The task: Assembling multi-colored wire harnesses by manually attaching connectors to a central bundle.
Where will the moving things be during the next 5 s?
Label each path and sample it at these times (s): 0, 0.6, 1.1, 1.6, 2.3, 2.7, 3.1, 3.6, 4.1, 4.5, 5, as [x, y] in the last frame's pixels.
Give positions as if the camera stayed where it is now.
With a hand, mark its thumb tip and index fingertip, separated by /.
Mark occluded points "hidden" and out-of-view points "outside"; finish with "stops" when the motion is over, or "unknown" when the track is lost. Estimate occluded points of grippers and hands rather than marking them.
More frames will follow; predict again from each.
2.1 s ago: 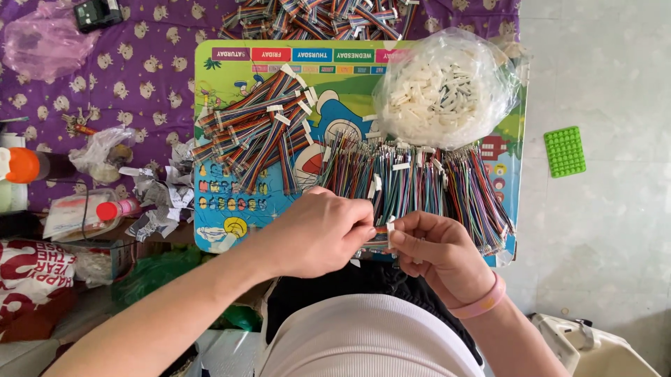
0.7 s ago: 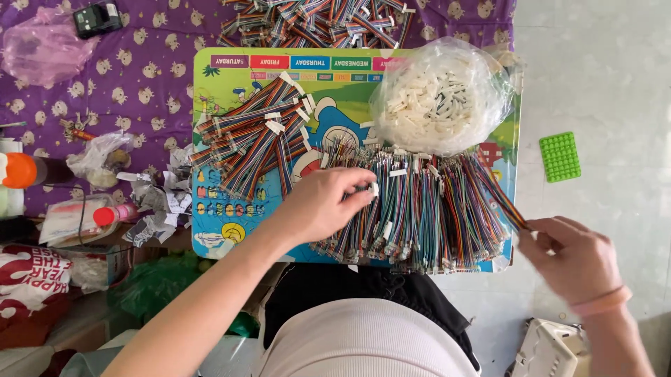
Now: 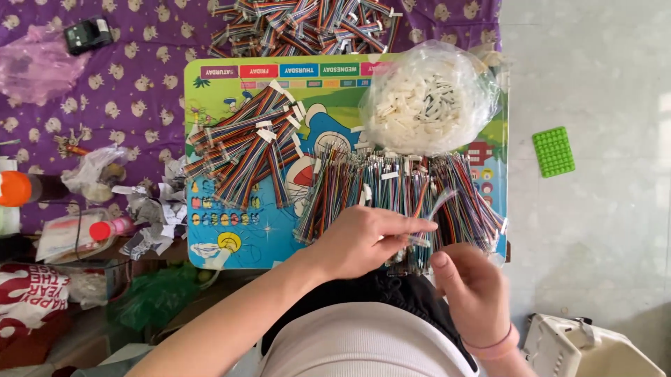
rainbow ribbon cable: [428, 213] [403, 195] [359, 212] [357, 260] [359, 262] [356, 262] [327, 239] [335, 281] [325, 274] [322, 273] [317, 270]
white plastic connector: hidden hidden hidden hidden hidden hidden [410, 218] [383, 252] [395, 259] stops
left hand: [406, 242]/[434, 228] [395, 252]/[411, 250] [347, 165]/[361, 159] [402, 225]/[393, 241] [395, 234]/[398, 239] [391, 232]/[389, 234] [359, 201]/[370, 207] [381, 273]/[377, 285] [379, 269]/[374, 282] [377, 269]/[369, 280] [376, 270]/[365, 278]
right hand: [439, 256]/[435, 274] [395, 261]/[395, 289] [390, 268]/[402, 292] [398, 203]/[389, 210] [407, 206]/[396, 215] [404, 198]/[392, 223] [407, 234]/[398, 191] [391, 260]/[387, 248] [402, 259]/[392, 258] stops

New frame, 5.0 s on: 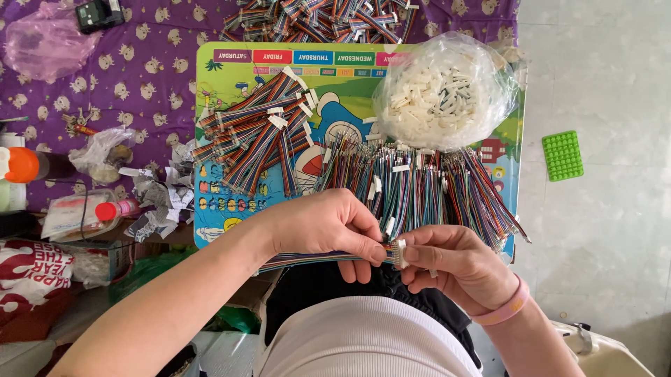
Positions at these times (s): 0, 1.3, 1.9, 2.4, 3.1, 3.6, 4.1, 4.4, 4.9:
rainbow ribbon cable: [325, 258] [318, 258] [364, 254] [370, 233] [341, 217] [329, 213] [293, 165] [268, 152] [268, 152]
white plastic connector: [401, 252] [395, 248] [392, 249] [392, 235] [403, 220] [398, 221] [332, 152] [309, 133] [309, 133]
left hand: [387, 260]/[375, 267] [383, 260]/[370, 266] [379, 258]/[366, 278] [387, 242]/[363, 262] [385, 236]/[374, 230] [379, 230]/[373, 229] [319, 163]/[319, 164] [364, 254]/[358, 229] [368, 247]/[350, 246]
right hand: [409, 254]/[399, 249] [403, 253]/[397, 248] [393, 258]/[392, 255] [395, 241]/[396, 238] [404, 225]/[405, 225] [402, 226]/[399, 225] [402, 193]/[401, 193] [368, 192]/[371, 180] [419, 173]/[414, 172]

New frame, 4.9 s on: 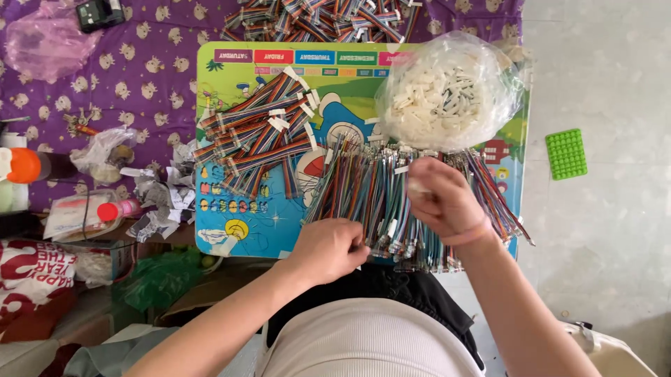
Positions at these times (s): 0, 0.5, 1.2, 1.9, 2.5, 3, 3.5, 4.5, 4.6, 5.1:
rainbow ribbon cable: hidden [368, 205] [373, 193] [358, 224] [357, 254] [347, 247] [342, 253] [332, 272] [335, 276] [338, 275]
white plastic connector: hidden hidden hidden hidden hidden hidden hidden [405, 222] [398, 227] [397, 246]
left hand: [368, 250]/[350, 249] [362, 247]/[351, 246] [388, 242]/[400, 234] [374, 162]/[384, 176] [397, 217]/[387, 232] [389, 210]/[397, 212] [392, 214]/[398, 217] [384, 262]/[384, 265] [387, 270]/[385, 273] [388, 267]/[389, 273]
right hand: [419, 176]/[415, 175] [371, 249]/[377, 263] [379, 262]/[366, 274] [402, 244]/[384, 238] [411, 182]/[415, 220] [398, 185]/[390, 195] [397, 191]/[394, 210] [395, 230]/[385, 208] [389, 232]/[389, 220] [396, 244]/[366, 241]

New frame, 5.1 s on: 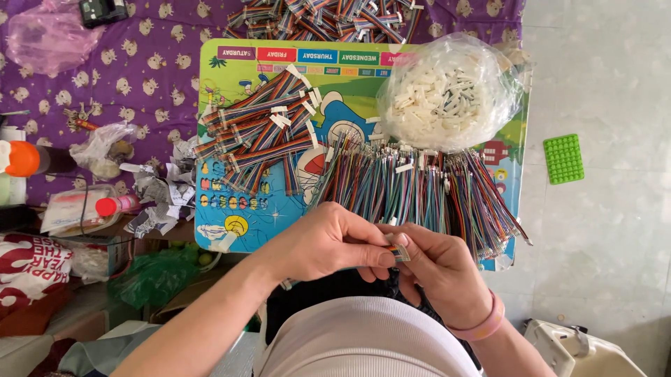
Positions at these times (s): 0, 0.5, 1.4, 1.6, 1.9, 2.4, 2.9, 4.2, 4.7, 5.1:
rainbow ribbon cable: [341, 268] [325, 264] [326, 252] [328, 253] [324, 252] [333, 253] [373, 248] [330, 228] [364, 221] [364, 223]
white plastic connector: [401, 241] [402, 254] [401, 248] [403, 248] [399, 247] [398, 237] [391, 245] [404, 225] [400, 220] [392, 225]
left hand: [391, 261]/[392, 267] [388, 266]/[374, 277] [388, 260]/[374, 269] [389, 262]/[375, 270] [387, 259]/[369, 267] [392, 250]/[371, 263] [376, 256]/[357, 273] [387, 221]/[374, 232] [381, 229]/[356, 240] [381, 234]/[364, 250]
right hand: [399, 238]/[369, 236] [410, 254]/[391, 243] [412, 252]/[392, 236] [411, 252]/[390, 238] [408, 253]/[393, 236] [398, 243]/[397, 236] [386, 253]/[388, 256] [403, 234]/[401, 227] [400, 228]/[397, 219] [392, 232]/[390, 227]

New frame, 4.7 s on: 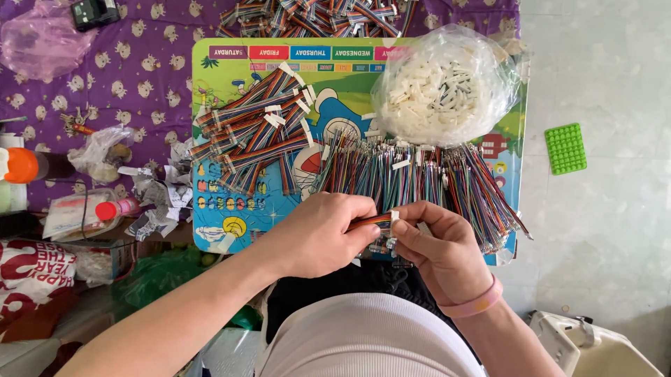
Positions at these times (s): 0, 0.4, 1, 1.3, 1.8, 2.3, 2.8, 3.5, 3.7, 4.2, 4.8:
rainbow ribbon cable: [356, 224] [356, 226] [322, 229] [316, 232] [271, 140] stops
rainbow ribbon cable: hidden hidden hidden hidden hidden [346, 200] [365, 182] [358, 210] [358, 245] [356, 247] [344, 249]
white plastic connector: [394, 221] [386, 226] [386, 222] [381, 222] [291, 93] stops
left hand: [377, 229]/[352, 241] [378, 234]/[361, 250] [373, 230]/[361, 235] [371, 232]/[359, 241] [345, 240]/[333, 228] [371, 265]/[352, 258] [394, 225]/[396, 245] [365, 155]/[378, 166] [405, 196]/[396, 218] [399, 208]/[379, 224] [398, 208]/[390, 220]
right hand: [396, 227]/[393, 218] [389, 231]/[387, 226] [390, 225]/[389, 220] [380, 227]/[377, 222] [425, 191]/[414, 194] [369, 249]/[371, 265] [384, 245]/[390, 262] [395, 241]/[382, 243] [405, 180]/[394, 185] [401, 179]/[405, 208] [400, 183]/[396, 196]

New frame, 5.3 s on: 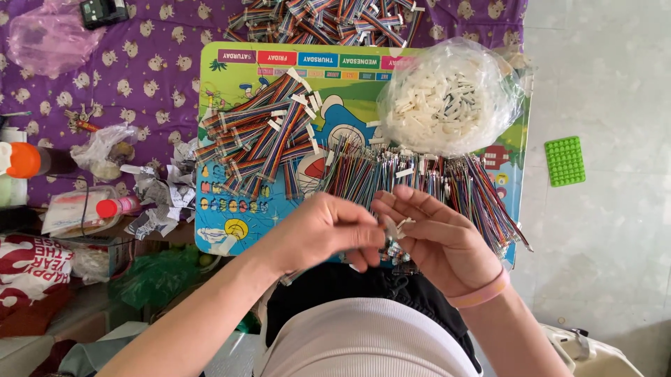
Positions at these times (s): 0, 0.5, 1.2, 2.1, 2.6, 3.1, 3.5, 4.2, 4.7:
rainbow ribbon cable: [335, 257] [340, 264] [322, 262] [318, 259] [320, 258] [374, 245] [378, 231] [362, 231] [360, 233]
white plastic connector: [403, 225] [388, 221] [395, 250] [396, 248] [393, 241] [393, 238] [394, 229] [389, 230] [385, 233]
left hand: [386, 237]/[386, 243] [393, 256]/[389, 264] [383, 259]/[372, 272] [383, 256]/[368, 270] [381, 254]/[361, 266] [379, 249]/[363, 269] [385, 239]/[364, 258] [374, 239]/[356, 253] [375, 237]/[353, 251]
right hand: [408, 232]/[396, 193] [396, 231]/[384, 204] [405, 253]/[390, 240] [405, 252]/[391, 239] [399, 248]/[391, 241] [396, 246]/[391, 238] [394, 237]/[393, 231] [391, 236]/[389, 232] [387, 238]/[384, 236]

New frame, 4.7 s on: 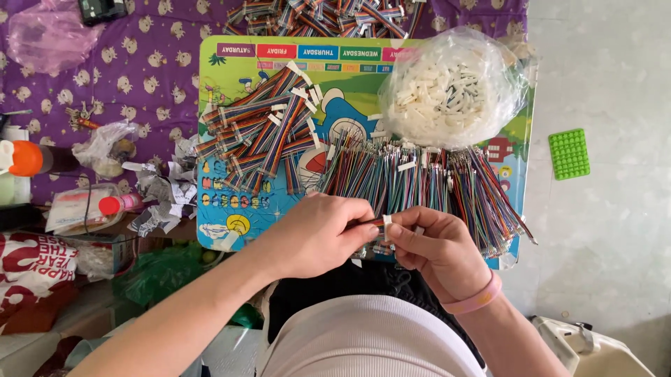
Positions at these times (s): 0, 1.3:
left hand: [377, 229]/[355, 243] [367, 250]/[337, 234]
right hand: [389, 230]/[386, 228] [357, 228]/[349, 243]

